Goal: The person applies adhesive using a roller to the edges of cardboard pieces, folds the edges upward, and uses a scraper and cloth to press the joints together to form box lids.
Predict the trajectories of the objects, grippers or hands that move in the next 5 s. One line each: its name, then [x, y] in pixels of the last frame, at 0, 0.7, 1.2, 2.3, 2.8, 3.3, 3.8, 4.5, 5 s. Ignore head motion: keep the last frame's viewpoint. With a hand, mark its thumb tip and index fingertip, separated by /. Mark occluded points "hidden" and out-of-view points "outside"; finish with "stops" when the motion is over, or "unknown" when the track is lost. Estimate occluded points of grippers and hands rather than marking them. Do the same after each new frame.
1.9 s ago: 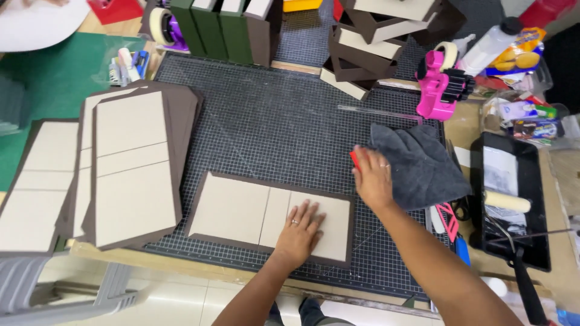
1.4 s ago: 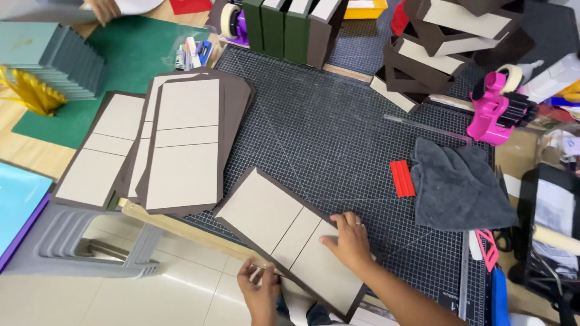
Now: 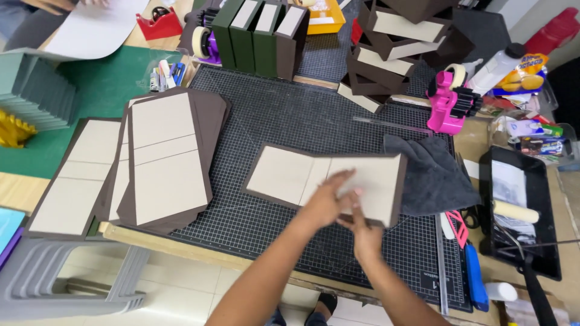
brown-edged cardboard cover: [322, 181] [317, 189] [302, 179] [310, 186] [309, 186] [312, 187] [319, 194] stops
red plastic scraper: [373, 173] [373, 173] [365, 168] [374, 169] [370, 180] [368, 180] [356, 195] [349, 206] [341, 217]
left hand: [359, 197]/[357, 172] [359, 193]/[365, 185] [338, 172]/[333, 169] [354, 186]/[351, 182] [357, 187]/[353, 182] [341, 193]/[335, 197] [324, 203]/[326, 215] [338, 216]/[341, 212] [336, 220]/[343, 211]
right hand: [355, 200]/[361, 194] [336, 238]/[360, 201] [359, 178]/[375, 169] [373, 179]/[371, 159] [365, 188]/[366, 161] [364, 184]/[367, 163] [351, 199]/[354, 174] [345, 211]/[349, 187] [336, 224]/[338, 199]

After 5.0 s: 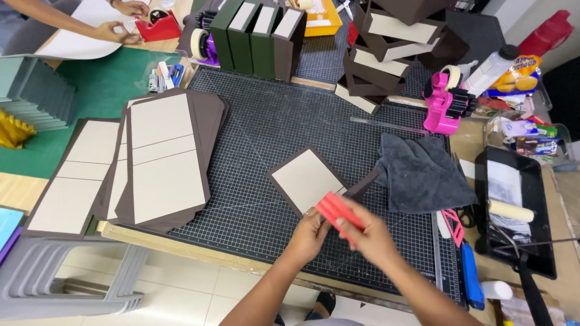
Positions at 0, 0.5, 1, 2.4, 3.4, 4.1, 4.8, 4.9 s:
brown-edged cardboard cover: [319, 188] [295, 196] [304, 208] [323, 236] [321, 238] stops
red plastic scraper: [340, 215] [402, 189] [404, 203] stops
left hand: [335, 218]/[342, 209] [309, 230]/[309, 207] [356, 220]/[350, 186] [356, 197]/[355, 196] [361, 191]/[356, 189] [360, 178]/[362, 177] [295, 195]/[291, 183] [295, 195]/[289, 181]
right hand: [335, 222]/[336, 197] [395, 189]/[411, 171] [349, 209]/[352, 195] [367, 201]/[366, 197] [358, 197]/[357, 195] [359, 195]/[357, 193] [311, 189]/[310, 183] [309, 187]/[311, 185]

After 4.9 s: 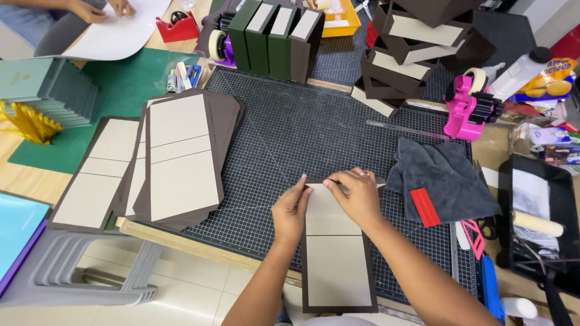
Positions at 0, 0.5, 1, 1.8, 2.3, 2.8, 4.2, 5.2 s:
left hand: [311, 190]/[306, 176] [304, 187]/[306, 183] [306, 188]/[307, 184] [308, 187]/[307, 185] [307, 188]/[307, 185] [308, 186]/[307, 184] [323, 182]/[321, 184] [351, 193]/[350, 176]
right hand: [326, 182]/[328, 181] [325, 182]/[326, 182] [326, 181]/[327, 182] [326, 182]/[327, 184] [326, 182]/[327, 184] [325, 183]/[327, 182] [386, 192]/[383, 186] [374, 190]/[371, 188]

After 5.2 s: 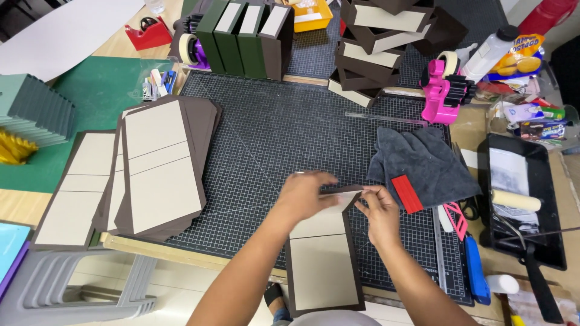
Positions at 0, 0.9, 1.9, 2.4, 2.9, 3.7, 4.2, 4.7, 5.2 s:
brown-edged cardboard cover: [321, 239] [319, 243] [320, 245] [326, 234] [323, 229] [333, 232] stops
glue roller with black handle: [516, 200] [516, 200] [516, 200] [516, 200] [516, 200] [520, 195] [518, 179] [526, 169] [518, 205]
left hand: [339, 198]/[336, 181] [357, 187]/[355, 188] [368, 192]/[366, 172] [312, 184]/[306, 184] [344, 166]/[336, 168] [347, 186]/[340, 178] [340, 193]/[330, 184] [337, 195]/[328, 185] [339, 190]/[332, 182]
right hand: [363, 192]/[359, 191] [356, 200]/[354, 195] [356, 198]/[355, 191] [372, 197]/[373, 192] [351, 205]/[350, 174] [524, 272]/[535, 246] [524, 234]/[526, 214] [554, 221]/[555, 208] [550, 251]/[547, 236]

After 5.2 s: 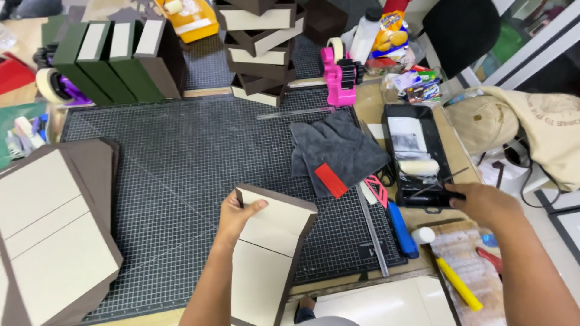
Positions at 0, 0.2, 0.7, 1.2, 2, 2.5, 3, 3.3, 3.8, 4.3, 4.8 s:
brown-edged cardboard cover: [267, 247] [267, 247] [238, 243] [218, 245] [206, 241] [196, 239] [199, 243] [197, 241] [191, 245] [188, 246] [183, 246]
glue roller with black handle: [419, 168] [414, 151] [316, 161] [271, 197] [278, 204] [294, 203] [248, 192] [254, 193] [253, 195] [264, 193] [261, 190]
left hand: [266, 202]/[258, 195] [265, 201]/[256, 192] [250, 193]/[240, 184] [253, 206]/[241, 197] [234, 204]/[212, 200] [226, 201]/[202, 200] [240, 208]/[226, 198] [242, 209]/[222, 198] [243, 211]/[227, 199] [240, 215]/[221, 202] [239, 218]/[220, 204]
right hand: [451, 199]/[447, 185] [440, 190]/[440, 173] [411, 231]/[399, 200] [370, 245]/[353, 221] [373, 245]/[357, 222] [390, 246]/[372, 221] [346, 238]/[332, 214] [351, 238]/[336, 214] [349, 239]/[335, 216] [359, 241]/[346, 219] [354, 240]/[341, 215]

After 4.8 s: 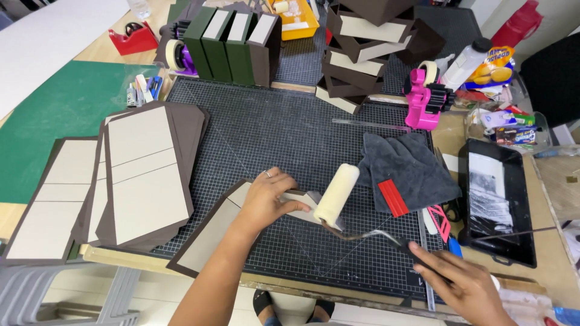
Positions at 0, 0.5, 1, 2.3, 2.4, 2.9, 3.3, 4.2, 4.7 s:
brown-edged cardboard cover: [252, 225] [254, 224] [261, 218] [271, 218] [273, 219] [274, 223] [278, 224] [288, 203] [287, 185]
glue roller with black handle: [336, 194] [339, 189] [351, 217] [351, 200] [343, 190] [446, 163] [495, 203] stops
left hand: [308, 214]/[292, 197] [310, 215]/[295, 196] [299, 203]/[284, 185] [312, 208]/[300, 189] [317, 211]/[307, 193] [317, 213]/[305, 196] [319, 209]/[302, 193] [328, 229]/[308, 188] [271, 183]/[278, 193]
right hand: [419, 273]/[414, 243] [416, 270]/[412, 244] [431, 291]/[422, 262] [430, 283]/[425, 253] [419, 273]/[415, 245] [483, 265]/[491, 241] [496, 266]/[508, 254] [306, 248]/[312, 214] [380, 206]/[389, 198]

